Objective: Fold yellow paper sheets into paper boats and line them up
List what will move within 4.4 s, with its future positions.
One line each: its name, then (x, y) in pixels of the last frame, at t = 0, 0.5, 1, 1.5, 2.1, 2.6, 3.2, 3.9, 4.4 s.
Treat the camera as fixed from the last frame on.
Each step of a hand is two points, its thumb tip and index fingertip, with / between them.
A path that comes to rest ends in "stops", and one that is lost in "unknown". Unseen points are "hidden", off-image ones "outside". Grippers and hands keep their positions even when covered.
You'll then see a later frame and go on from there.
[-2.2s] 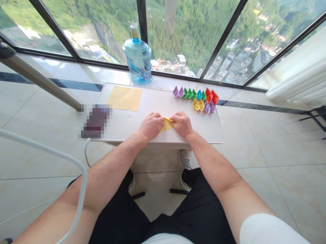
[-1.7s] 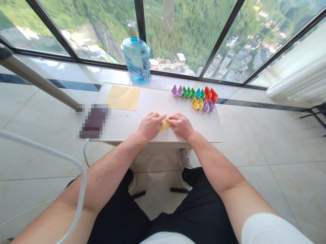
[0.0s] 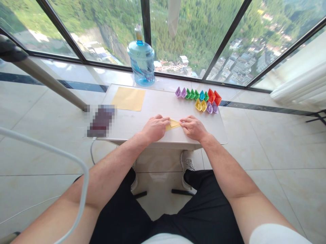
folded yellow paper: (172, 125) (171, 124) (166, 119) (166, 117) stops
left hand: (165, 126)/(170, 126) (165, 126)/(169, 126) (162, 123)/(163, 121) (162, 123)/(162, 124) (163, 124)/(163, 126) (163, 125)/(167, 126) stops
right hand: (183, 125)/(178, 127) (176, 125)/(176, 127) (172, 124)/(170, 122) (171, 127)/(170, 126) (172, 126)/(167, 117) (177, 120)/(173, 120) (172, 115)/(173, 116) stops

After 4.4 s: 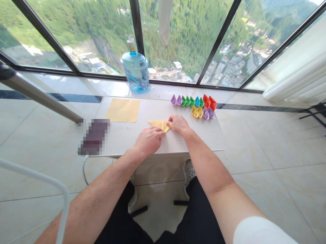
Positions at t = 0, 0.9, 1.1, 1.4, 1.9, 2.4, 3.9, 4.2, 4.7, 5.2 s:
folded yellow paper: (161, 125) (161, 125) (160, 125) (160, 125) (162, 125) (163, 125) (162, 134) stops
left hand: (160, 137)/(165, 137) (162, 137)/(167, 132) (162, 137)/(167, 132) (163, 138)/(168, 133) (162, 138)/(169, 132) (163, 138)/(169, 132) (159, 135)/(158, 128) (159, 135)/(158, 129) stops
right hand: (167, 123)/(169, 124) (167, 123)/(169, 124) (168, 123)/(169, 124) (168, 123)/(170, 123) (172, 124)/(176, 119) (177, 120)/(178, 121) (167, 132)/(163, 127) stops

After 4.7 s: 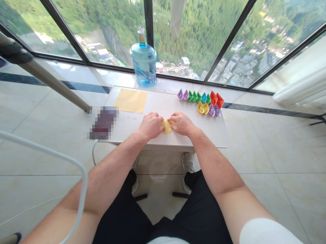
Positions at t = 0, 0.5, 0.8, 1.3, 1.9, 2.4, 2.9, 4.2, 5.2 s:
left hand: (164, 128)/(163, 122) (164, 128)/(162, 123) (164, 128)/(162, 122) (164, 128)/(162, 122) (156, 123)/(159, 123) (158, 121)/(160, 117) (161, 120)/(162, 115) (156, 125)/(157, 125) (155, 126)/(154, 126)
right hand: (172, 126)/(167, 122) (171, 126)/(166, 121) (172, 125)/(166, 121) (172, 125)/(167, 122) (178, 123)/(176, 124) (176, 121)/(175, 121) (173, 119)/(170, 117) (174, 121)/(170, 115) (170, 129)/(171, 129)

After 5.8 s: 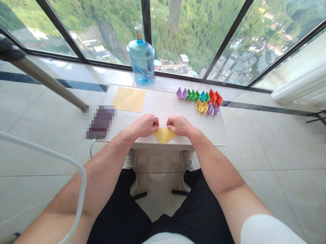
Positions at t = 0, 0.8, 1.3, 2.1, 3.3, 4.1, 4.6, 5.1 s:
folded yellow paper: (164, 135) (164, 126) (164, 125) (164, 127) (166, 133) (166, 132) (166, 133) (168, 133)
left hand: (156, 128)/(158, 128) (158, 124)/(159, 122) (157, 122)/(162, 118) (158, 123)/(161, 121) (161, 127)/(163, 127) (157, 126)/(162, 128) (160, 130)/(163, 132) (163, 135)/(167, 130)
right hand: (170, 127)/(167, 128) (171, 124)/(167, 121) (171, 122)/(164, 119) (170, 123)/(164, 122) (171, 128)/(168, 127) (176, 127)/(172, 128) (172, 128)/(169, 131) (172, 128)/(169, 130)

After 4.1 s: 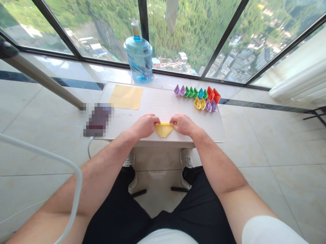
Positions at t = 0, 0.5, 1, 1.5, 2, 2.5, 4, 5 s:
folded yellow paper: (164, 129) (164, 131) (166, 131) (166, 128) (166, 125) (164, 125) (166, 123) (163, 112)
left hand: (155, 124)/(160, 125) (158, 127)/(161, 130) (161, 132)/(165, 127) (160, 129)/(163, 127) (159, 128)/(165, 124) (159, 127)/(154, 124) (167, 129)/(166, 124) (164, 116)/(164, 120)
right hand: (174, 125)/(170, 126) (170, 126)/(167, 129) (170, 126)/(167, 128) (173, 124)/(171, 127) (175, 125)/(171, 125) (181, 127)/(176, 126) (167, 121)/(169, 121) (163, 114)/(164, 105)

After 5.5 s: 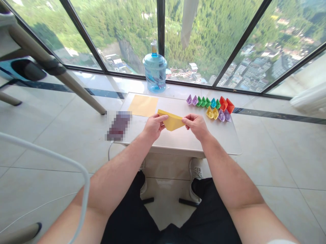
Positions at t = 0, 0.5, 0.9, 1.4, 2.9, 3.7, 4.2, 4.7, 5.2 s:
folded yellow paper: (172, 121) (176, 123) (176, 123) (177, 125) (175, 128) (175, 133) stops
left hand: (170, 116)/(168, 113) (173, 119)/(168, 118) (172, 119)/(169, 117) (170, 119)/(167, 118) (176, 125)/(173, 126) (181, 124)/(178, 126) (180, 125)/(175, 126) stops
right hand: (181, 119)/(183, 122) (183, 120)/(183, 121) (182, 120)/(180, 118) (187, 123)/(183, 120) (179, 122)/(180, 124) stops

